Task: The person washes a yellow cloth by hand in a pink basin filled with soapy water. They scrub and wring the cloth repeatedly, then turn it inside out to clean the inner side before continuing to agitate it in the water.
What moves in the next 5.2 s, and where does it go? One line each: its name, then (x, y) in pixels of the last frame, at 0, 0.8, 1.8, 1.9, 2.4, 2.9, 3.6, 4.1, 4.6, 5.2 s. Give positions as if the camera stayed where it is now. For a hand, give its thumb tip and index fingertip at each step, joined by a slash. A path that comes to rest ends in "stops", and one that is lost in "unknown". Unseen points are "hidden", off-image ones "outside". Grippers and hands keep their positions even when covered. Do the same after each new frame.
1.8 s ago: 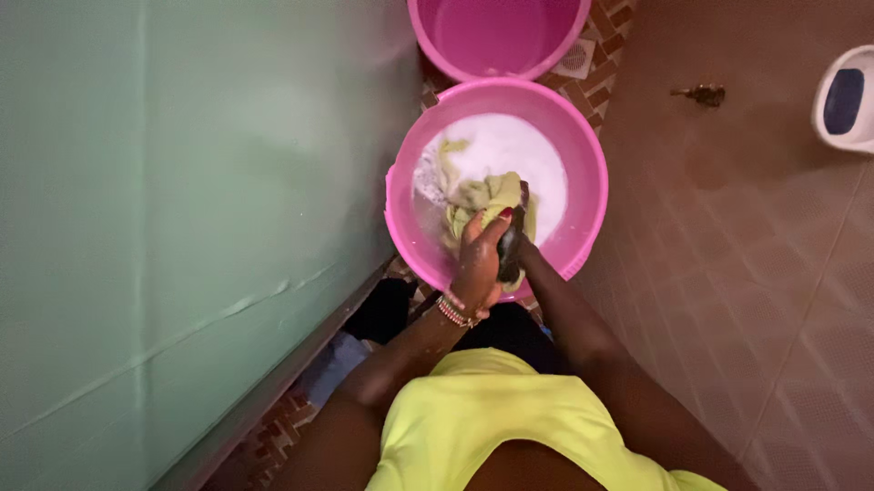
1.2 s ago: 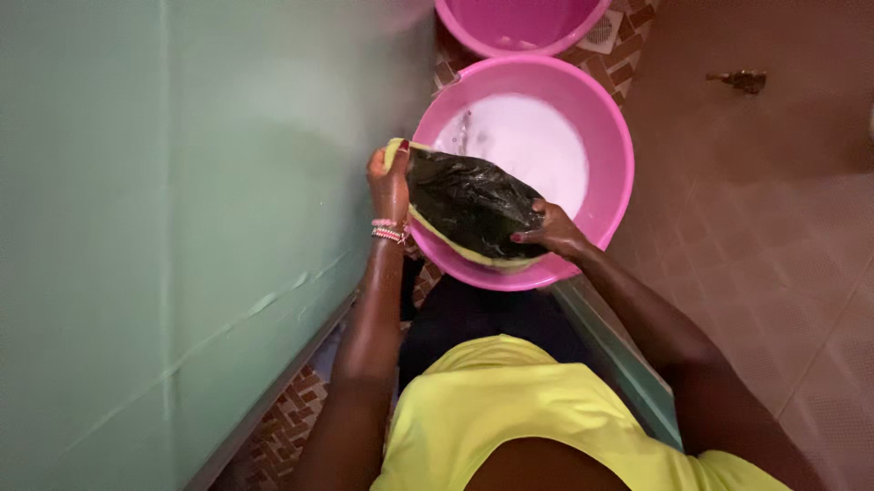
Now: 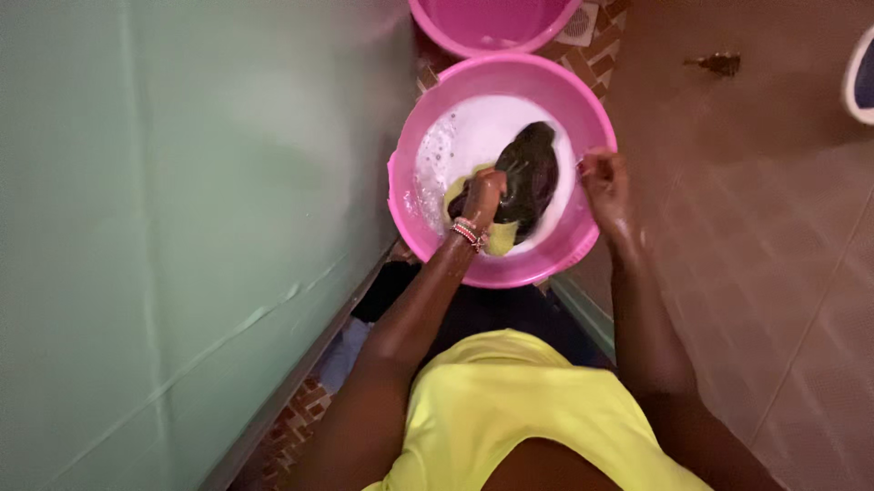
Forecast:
yellow garment with dark lining: (516, 184) (496, 184) (478, 191) (482, 192) (489, 190) (504, 212) (485, 205) (483, 202) (486, 200) (481, 205)
left hand: (500, 179)/(498, 193) (499, 198)/(499, 202) (489, 208)/(481, 193) (495, 210)/(495, 191) (493, 212)/(464, 183) (482, 226)/(483, 223) (498, 225)/(492, 212) (463, 209)/(465, 198) (485, 231)/(465, 224) (477, 224)/(480, 209)
right hand: (580, 167)/(583, 162) (535, 195)/(522, 181) (506, 212)/(517, 197) (510, 210)/(522, 196) (533, 197)/(525, 187) (549, 216)/(546, 211) (510, 250)/(516, 222) (529, 220)/(525, 225) (534, 229)/(530, 225) (510, 250)/(519, 221)

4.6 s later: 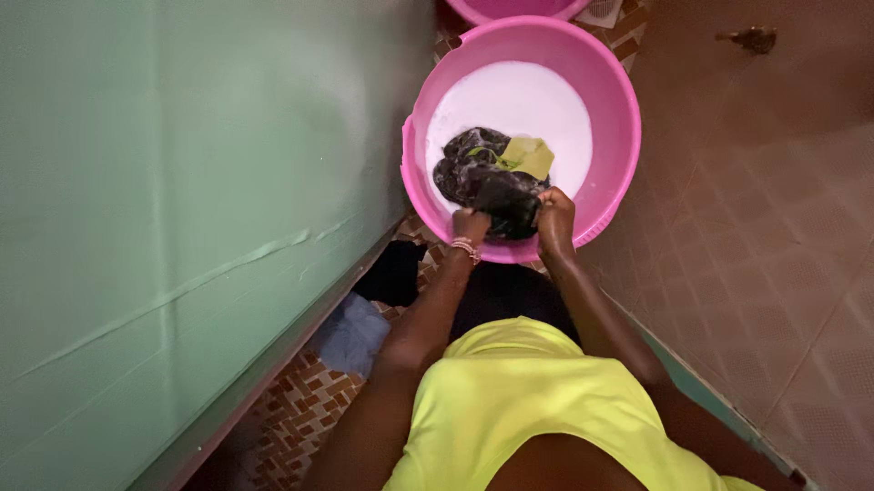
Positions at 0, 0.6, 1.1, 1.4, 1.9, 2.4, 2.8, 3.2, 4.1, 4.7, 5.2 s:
yellow garment with dark lining: (494, 179) (489, 182) (499, 171) (511, 170) (501, 169) (518, 175) (502, 174) (500, 176) (508, 162) (506, 164) (498, 169)
left hand: (492, 211)/(472, 203) (484, 202)/(488, 187) (510, 198)/(510, 176) (518, 202)/(519, 172) (503, 176)/(497, 174) (519, 166)/(498, 133) (493, 182)/(492, 161) (485, 176)/(480, 182) (523, 167)/(513, 164) (500, 179)/(507, 162) (488, 160)/(493, 148)
right hand: (543, 209)/(539, 205) (517, 228)/(527, 199) (533, 224)/(531, 211) (550, 224)/(561, 215) (552, 177)/(558, 170) (548, 175)/(535, 186) (557, 180)/(558, 201) (543, 164)/(557, 150) (560, 167)/(556, 175) (554, 151)/(566, 148) (519, 208)/(532, 198)

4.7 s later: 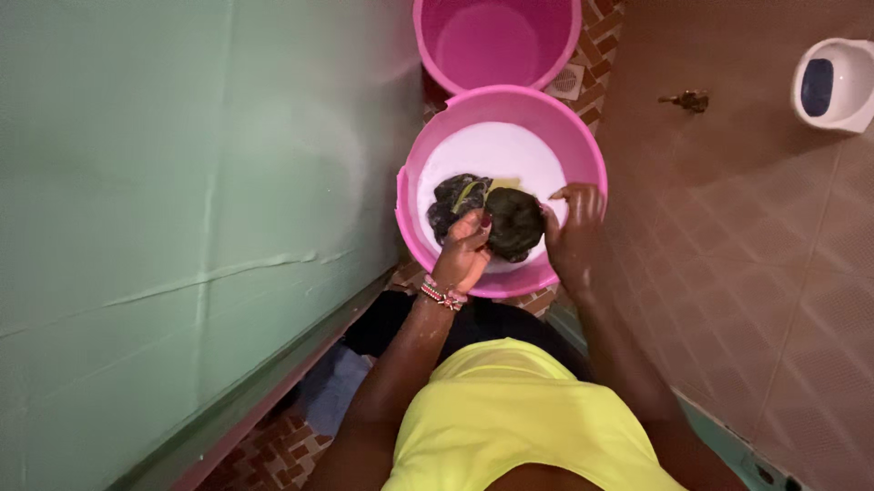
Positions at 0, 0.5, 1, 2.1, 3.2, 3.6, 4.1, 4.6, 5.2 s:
yellow garment with dark lining: (494, 214) (488, 220) (492, 220) (504, 220) (499, 223) (498, 233) stops
left hand: (490, 226)/(494, 212) (479, 214)/(483, 204) (508, 227)/(506, 211) (490, 206)/(502, 200) (490, 168)/(498, 175) (503, 171)/(499, 191) (498, 170)/(502, 178) (509, 180)/(507, 191) (516, 193)/(510, 179)
right hand: (535, 202)/(545, 199) (509, 252)/(520, 244) (536, 225)/(541, 228) (524, 205)/(529, 211) (533, 220)/(543, 212) (522, 229)/(546, 226) (525, 237)/(528, 245) (518, 240)/(531, 238) (538, 233)/(533, 238)

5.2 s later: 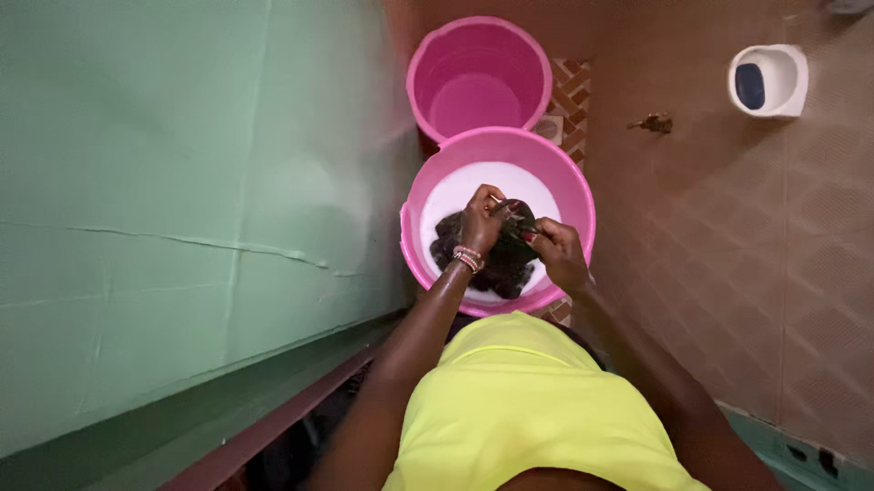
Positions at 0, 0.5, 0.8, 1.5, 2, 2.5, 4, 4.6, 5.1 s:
yellow garment with dark lining: (494, 250) (501, 248) (501, 235) (501, 247) (503, 237) (511, 234) (512, 241) (513, 236) (515, 229)
left hand: (509, 210)/(502, 199) (514, 201)/(503, 206) (511, 200)/(506, 191) (510, 197)/(505, 184) (509, 195)/(503, 185) (517, 211)/(518, 202) (502, 194)/(511, 199) (507, 183)/(519, 190) (527, 186)/(505, 172)
right hand: (532, 239)/(528, 244) (535, 227)/(537, 222) (541, 213)/(545, 205) (521, 235)/(540, 232) (538, 212)/(540, 229) (549, 196)/(547, 213) (545, 215)/(551, 199) (565, 198)/(561, 182) (569, 186)/(569, 174)

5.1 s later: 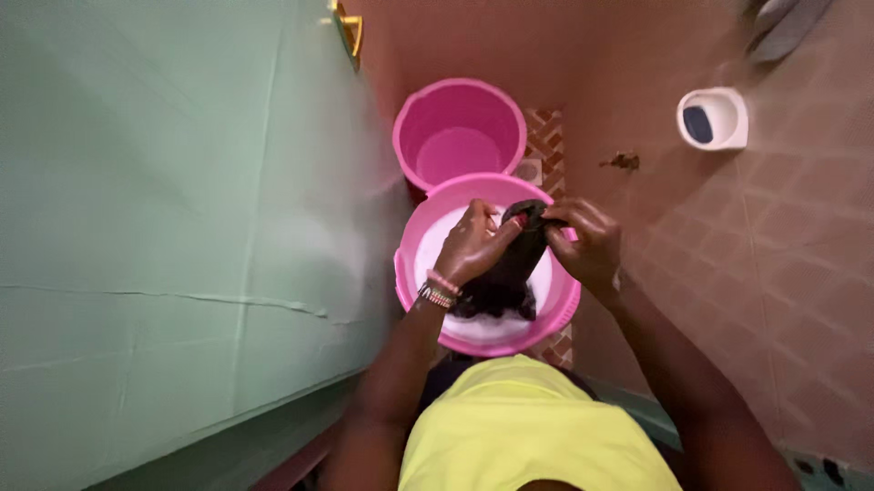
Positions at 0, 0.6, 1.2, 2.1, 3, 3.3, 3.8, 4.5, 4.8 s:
yellow garment with dark lining: (505, 267) (496, 277) (499, 277) (496, 274) (510, 269) (501, 263) (480, 279) (484, 298) (475, 300)
left hand: (513, 227)/(493, 216) (506, 238)/(504, 238) (492, 268)/(483, 246) (507, 265)/(513, 256) (525, 232)/(511, 215) (495, 212)/(498, 215) (515, 273)/(522, 271) (486, 281)/(489, 278) (518, 318)/(507, 306)
right hand: (551, 225)/(550, 215) (517, 252)/(539, 238) (531, 259)/(525, 249) (534, 244)/(539, 240) (556, 189)/(542, 207) (549, 202)/(543, 216) (525, 259)/(524, 242) (498, 255)/(503, 272) (494, 289)/(496, 274)

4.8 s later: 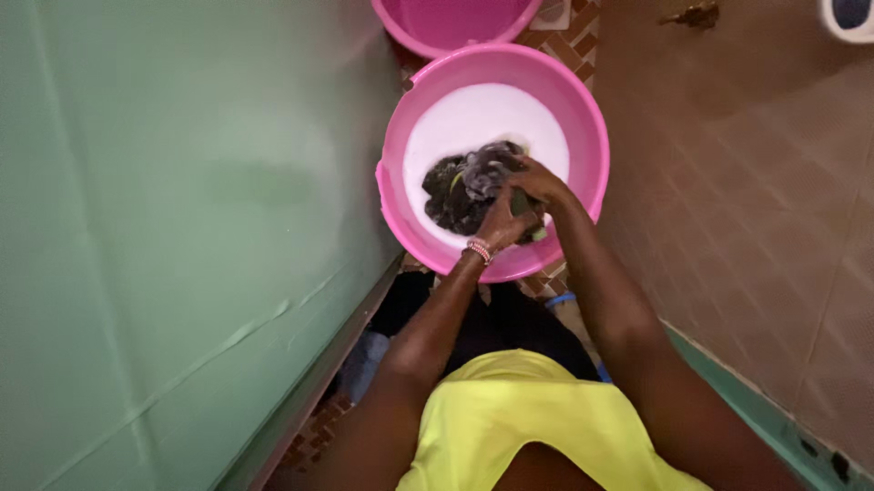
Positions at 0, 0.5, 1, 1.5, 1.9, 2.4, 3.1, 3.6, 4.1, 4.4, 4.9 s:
yellow garment with dark lining: (478, 188) (481, 188) (479, 181) (489, 183) (495, 195) (497, 188) (491, 180) (502, 201) (495, 216) (494, 222) (494, 212)
left hand: (527, 211)/(515, 193) (480, 185)/(488, 191) (532, 226)/(526, 218) (489, 182)/(493, 182) (496, 224)/(492, 211) (474, 198)/(485, 198) (514, 226)/(509, 213) (481, 210)/(477, 215) (491, 215)/(488, 220) (494, 226)/(491, 215) (490, 222)/(473, 213)
right hand: (501, 178)/(505, 155) (453, 228)/(457, 218) (494, 200)/(504, 162) (478, 238)/(473, 218) (512, 182)/(522, 199) (480, 210)/(491, 189) (488, 199)/(497, 180) (492, 196)/(505, 186) (517, 212)/(504, 200) (514, 225)/(513, 210) (515, 225)/(514, 204)

